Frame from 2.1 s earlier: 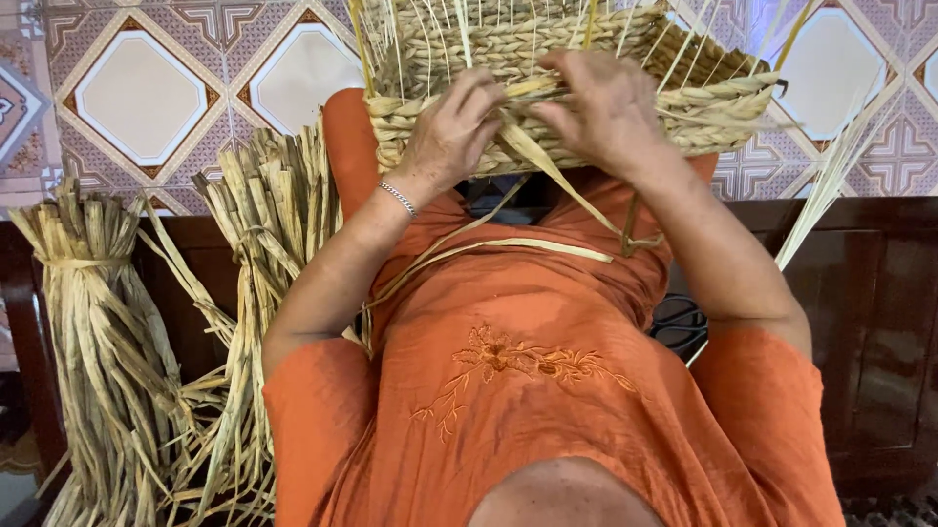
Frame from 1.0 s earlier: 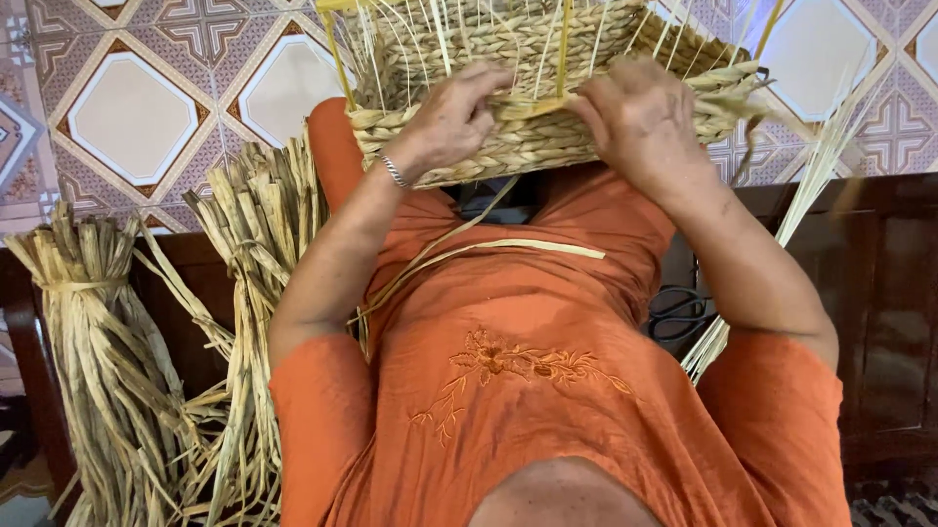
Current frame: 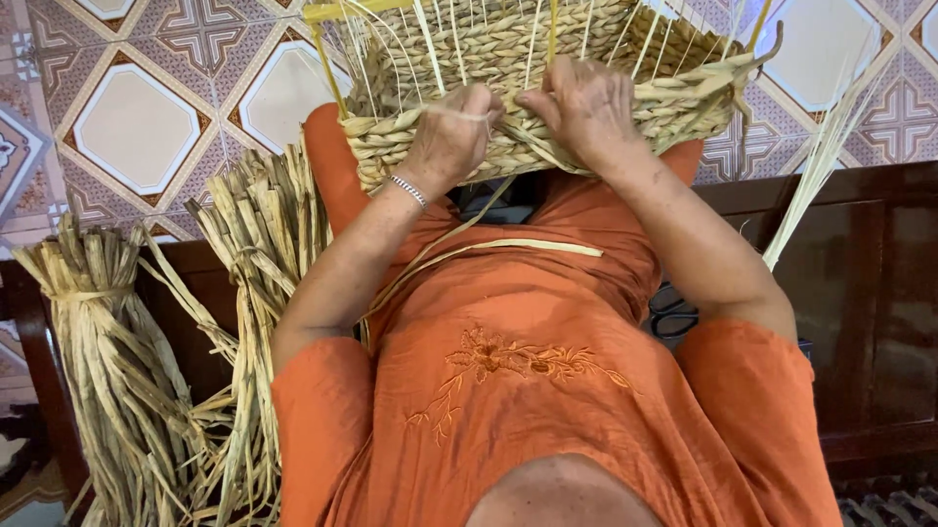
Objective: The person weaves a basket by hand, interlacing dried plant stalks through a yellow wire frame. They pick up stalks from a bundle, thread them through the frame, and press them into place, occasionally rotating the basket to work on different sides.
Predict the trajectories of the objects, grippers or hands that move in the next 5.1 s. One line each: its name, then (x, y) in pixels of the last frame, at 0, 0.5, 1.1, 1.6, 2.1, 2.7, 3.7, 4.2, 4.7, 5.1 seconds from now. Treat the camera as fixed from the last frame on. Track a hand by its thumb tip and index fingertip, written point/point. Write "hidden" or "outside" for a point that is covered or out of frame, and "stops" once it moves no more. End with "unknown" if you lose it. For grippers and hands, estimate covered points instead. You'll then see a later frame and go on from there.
woven basket with yellow wire frame: (539, 85) (542, 91) (541, 97) (539, 94) (536, 93) (532, 86) (531, 82) (527, 84) (515, 87) (524, 88)
left hand: (496, 102)/(488, 106) (498, 82)/(500, 53) (520, 142)/(506, 126) (512, 89)/(512, 85) (506, 83)/(501, 74) (512, 104)/(543, 58) (547, 53)/(533, 65) (536, 51)/(530, 48) (525, 61)/(520, 58) (526, 69)/(514, 46)
right hand: (525, 99)/(558, 92) (551, 153)/(572, 131) (568, 69)/(578, 68) (572, 95)/(586, 85) (562, 105)/(584, 87) (658, 110)/(679, 99) (559, 16)/(562, 40) (630, 44)/(623, 76) (672, 68)/(654, 85) (727, 62)/(721, 68)

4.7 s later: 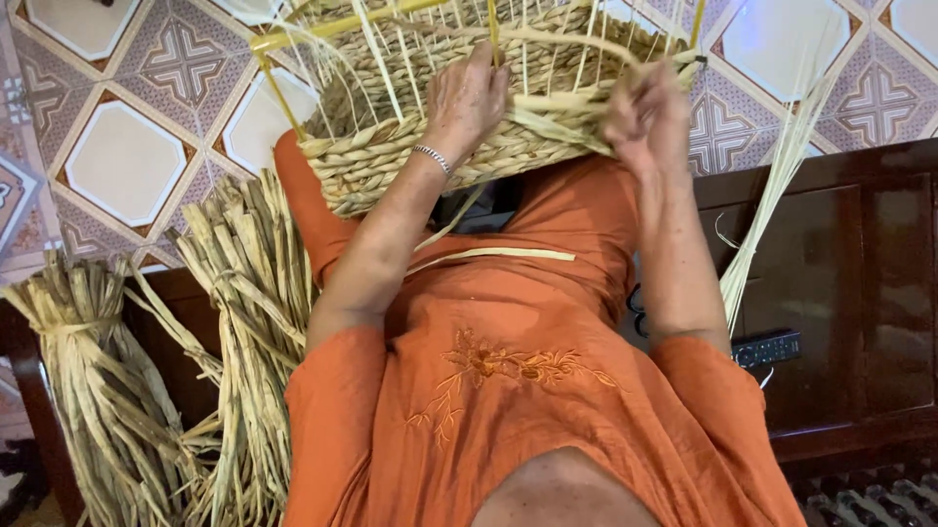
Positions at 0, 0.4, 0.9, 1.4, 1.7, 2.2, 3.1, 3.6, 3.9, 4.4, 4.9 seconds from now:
woven basket with yellow wire frame: (491, 95) (499, 96) (489, 96) (464, 102) (475, 104) (482, 102) (479, 103) (476, 107) (476, 106) (483, 111) (474, 108)
left hand: (501, 69)/(496, 65) (501, 76)/(487, 55) (308, 136)/(284, 121) (281, 116)/(265, 104) (415, 106)/(413, 94) (507, 94)/(501, 97) (502, 124)/(501, 111) (511, 96)/(508, 45) (503, 99)/(517, 84) (537, 154)/(534, 133) (524, 114)/(527, 102)
right hand: (644, 67)/(628, 86) (700, 58)/(695, 64) (701, 45)/(696, 77) (677, 102)/(676, 119) (676, 143)/(673, 163) (564, 158)/(569, 141) (534, 117)/(560, 102) (549, 149)/(566, 130) (560, 153)/(567, 140) (592, 89)/(595, 96) (563, 116)/(582, 105)

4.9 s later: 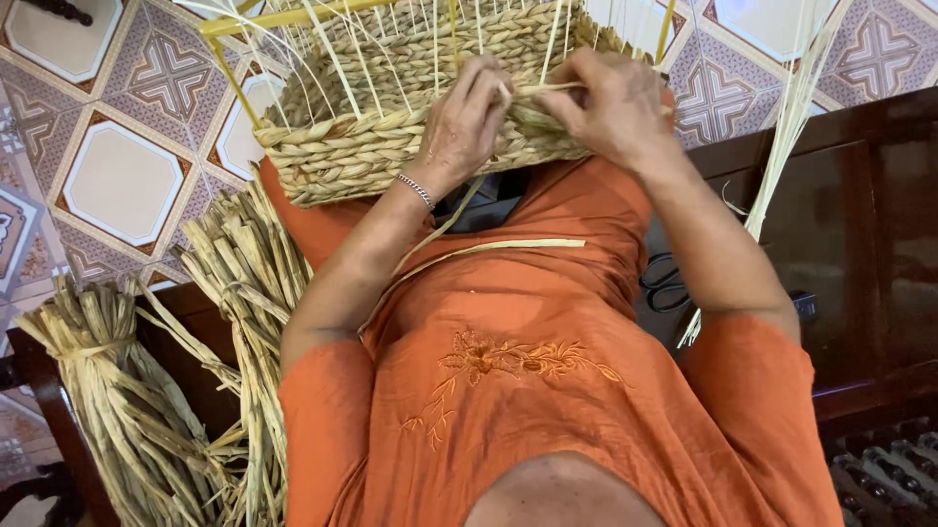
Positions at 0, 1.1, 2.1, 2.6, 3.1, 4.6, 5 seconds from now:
wide pale dried stalk: hidden hidden (320, 281) (560, 84) (717, 146) (609, 72) (631, 80)
left hand: (504, 96)/(506, 84) (422, 112)/(417, 91) (323, 234)/(318, 230) (428, 150)/(427, 142) (484, 81)/(480, 57) (487, 70)/(504, 50) (498, 88)/(521, 78)
right hand: (545, 95)/(564, 82) (525, 123)/(511, 113) (435, 191)/(425, 182) (715, 0)/outside outside (625, 81)/(668, 50) (562, 123)/(572, 110)

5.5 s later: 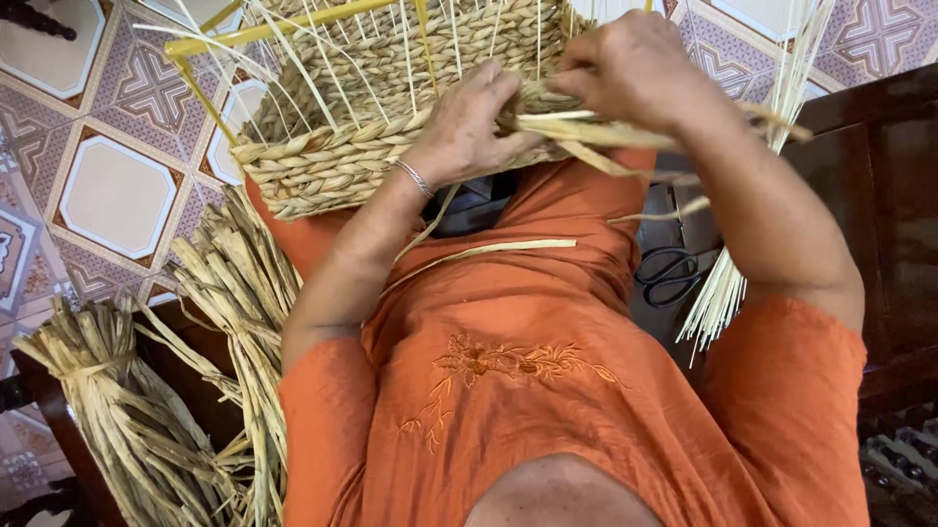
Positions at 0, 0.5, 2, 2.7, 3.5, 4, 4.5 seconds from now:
wide pale dried stalk: (608, 133) (555, 126) (580, 88) (553, 89) (566, 88) (569, 93) (607, 136)
left hand: (530, 128)/(516, 104) (511, 111)/(500, 114) (540, 102)/(532, 76) (537, 106)/(540, 92) (533, 65)/(517, 7) (529, 74)/(544, 63) (563, 122)/(543, 110)
right hand: (556, 77)/(569, 68) (539, 95)/(564, 76) (586, 75)/(585, 89) (556, 87)/(566, 76) (562, 112)/(594, 94) (587, 108)/(585, 95) (594, 66)/(599, 59)

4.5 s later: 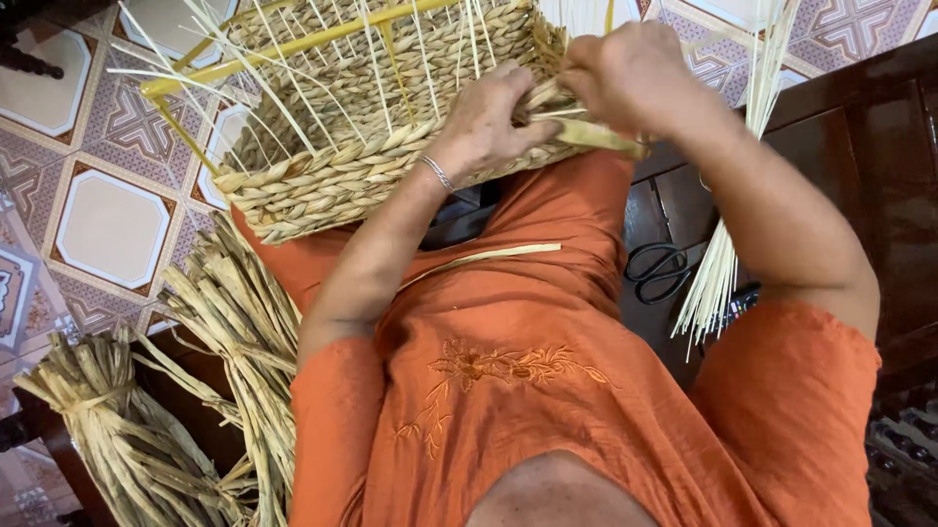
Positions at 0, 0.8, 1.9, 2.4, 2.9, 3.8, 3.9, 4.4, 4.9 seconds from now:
woven basket with yellow wire frame: (399, 117) (403, 111) (398, 129) (393, 133) (393, 130) (393, 130) (393, 130) (390, 127) (381, 125)
wide pale dried stalk: (589, 135) (560, 103) (553, 121) (547, 120) (556, 121) (556, 121) (556, 121) (560, 128) (527, 118)
thin tan dried stalk: (416, 243) (416, 243) (416, 243) (440, 234) (519, 191) (555, 170) (550, 171) (567, 105) (525, 103)
left hand: (545, 123)/(524, 113) (525, 62)/(521, 50) (465, 215)/(444, 206) (421, 244)/(424, 241) (485, 218)/(492, 211) (476, 182)/(478, 167) (500, 181)/(503, 162) (500, 120)/(503, 102) (503, 109)/(496, 114)
right hand: (571, 67)/(576, 59) (575, 78)/(608, 80) (565, 79)/(595, 89) (572, 85)/(591, 78) (545, 152)/(515, 141) (752, 71)/(837, 38) (683, 112)/(688, 89) (604, 125)/(608, 125) (540, 99)/(545, 97)

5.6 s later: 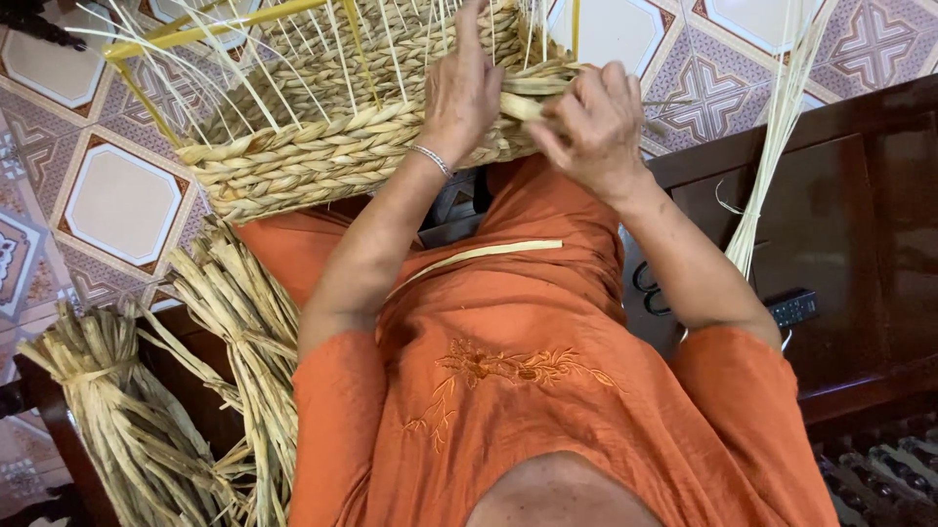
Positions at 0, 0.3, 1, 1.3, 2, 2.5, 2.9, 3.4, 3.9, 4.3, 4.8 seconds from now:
wide pale dried stalk: (523, 107) (557, 105) (562, 64) (553, 66) (564, 65) (560, 69) (598, 129) (602, 122) (593, 121) (649, 118) (694, 41)
thin tan dried stalk: (539, 83) (551, 93) (572, 111) (562, 114) (557, 93) (564, 84) (570, 71) (583, 53) hidden hidden hidden
left hand: (489, 64)/(484, 10) (509, 72)/(524, 67) (533, 80)/(530, 72) (517, 93)/(514, 91) (516, 51)/(507, 5) (518, 85)/(541, 47) (563, 117)/(543, 97) (546, 84)/(539, 69) (529, 57)/(522, 47) (534, 56)/(531, 11) (558, 59)/(557, 25)
right hand: (529, 115)/(555, 108) (563, 126)/(574, 102) (583, 61)/(590, 63) (542, 73)/(569, 54) (562, 123)/(587, 85) (585, 99)/(584, 77) (584, 62)/(591, 43) (578, 70)/(586, 48) (577, 70)/(590, 54) (571, 93)/(584, 73) (599, 39)/(598, 41)

